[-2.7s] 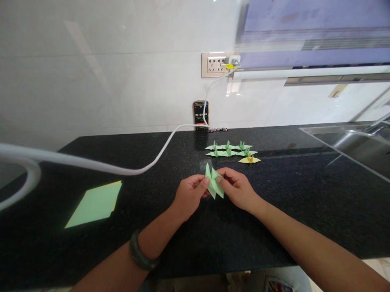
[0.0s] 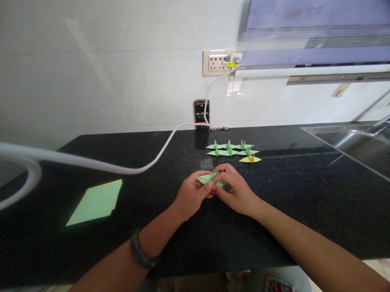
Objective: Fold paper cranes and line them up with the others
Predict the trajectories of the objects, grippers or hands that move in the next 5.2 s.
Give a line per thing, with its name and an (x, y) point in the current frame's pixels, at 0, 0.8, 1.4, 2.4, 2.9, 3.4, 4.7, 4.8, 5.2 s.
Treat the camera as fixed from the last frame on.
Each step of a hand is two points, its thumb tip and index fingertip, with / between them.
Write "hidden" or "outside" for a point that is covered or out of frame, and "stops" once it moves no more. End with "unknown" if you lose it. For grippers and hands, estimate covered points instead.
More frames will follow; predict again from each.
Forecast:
left hand: (214, 183)/(213, 175) (214, 183)/(214, 177) (215, 184)/(211, 180) (214, 184)/(211, 181) (213, 182)/(210, 181) (211, 180)/(207, 178) (206, 177)/(206, 175) stops
right hand: (215, 186)/(212, 186) (216, 185)/(215, 186) (216, 187)/(216, 188) (216, 186)/(216, 188) (220, 181)/(220, 183) stops

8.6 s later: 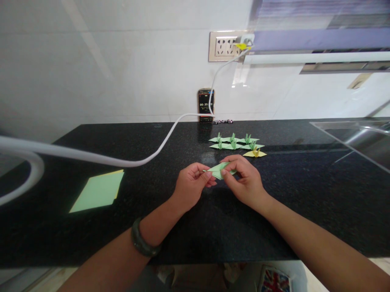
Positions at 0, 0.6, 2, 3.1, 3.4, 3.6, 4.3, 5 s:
left hand: (213, 173)/(212, 172) (216, 176)/(213, 171) (213, 173)/(210, 168) (218, 177)/(216, 165) (217, 176)/(217, 177) (212, 170)/(212, 172) (210, 169)/(212, 171) (217, 178)/(217, 167)
right hand: (225, 172)/(225, 174) (222, 174)/(219, 173) (223, 175)/(221, 175) (223, 174)/(222, 176) (221, 179)/(219, 179) (222, 176)/(219, 169) (220, 171)/(223, 166) (220, 172)/(218, 172)

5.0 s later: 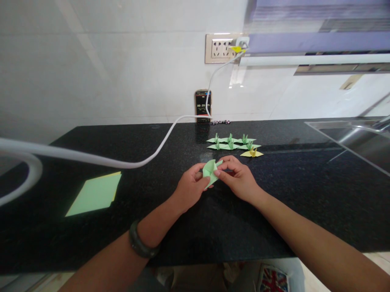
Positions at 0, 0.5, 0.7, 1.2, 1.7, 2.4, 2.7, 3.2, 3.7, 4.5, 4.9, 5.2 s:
partly folded green origami paper: (211, 171) (209, 174) (210, 176) (211, 179) (212, 180) (212, 181) (212, 181) (213, 181) (212, 181) (216, 177) stops
left hand: (214, 178)/(214, 167) (214, 177)/(212, 172) (216, 179)/(214, 173) (217, 182)/(216, 177) (216, 185)/(217, 179) (219, 181)/(215, 181) (218, 182)/(216, 181) (218, 183)/(217, 182) (217, 182)/(214, 181) (209, 170)/(216, 173) (211, 171)/(217, 169) (214, 175)/(221, 179)
right hand: (216, 173)/(215, 173) (216, 173)/(212, 175) (216, 173)/(213, 172) (216, 174)/(216, 174) (220, 168)/(219, 172) (214, 178)/(216, 182) (214, 176)/(216, 181) (218, 172)/(214, 174) (214, 177)/(218, 178) (219, 171)/(220, 174) (215, 176)/(220, 176) (216, 175)/(220, 178)

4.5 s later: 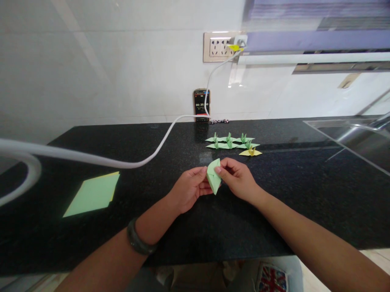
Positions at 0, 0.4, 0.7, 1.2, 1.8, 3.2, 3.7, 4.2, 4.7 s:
partly folded green origami paper: (214, 176) (215, 179) (215, 179) (214, 180) (214, 180) (214, 182) stops
left hand: (207, 169)/(215, 172) (209, 170)/(215, 168) (212, 174)/(219, 178) (210, 170)/(218, 179) (214, 174)/(215, 181) (212, 174)/(214, 183) stops
right hand: (217, 169)/(218, 173) (213, 175)/(219, 175) (214, 174)/(218, 177) (213, 175)/(214, 178) (213, 176)/(212, 178) (218, 169)/(220, 180) (220, 169)/(217, 172) (220, 168)/(217, 176) (216, 171)/(215, 178)

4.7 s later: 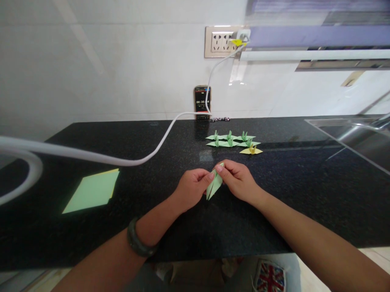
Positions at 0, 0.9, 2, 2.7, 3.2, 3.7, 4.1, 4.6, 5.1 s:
left hand: (215, 174)/(216, 183) (215, 175)/(214, 185) (215, 175)/(214, 170) (216, 178)/(218, 175) (217, 180)/(211, 164) (217, 182)/(213, 163) stops
right hand: (218, 169)/(216, 176) (216, 173)/(215, 177) (217, 172)/(214, 175) (220, 167)/(217, 173) (213, 174)/(215, 173) (214, 175)/(213, 178) (215, 170)/(218, 176) (212, 176)/(214, 175) (220, 165)/(223, 171)

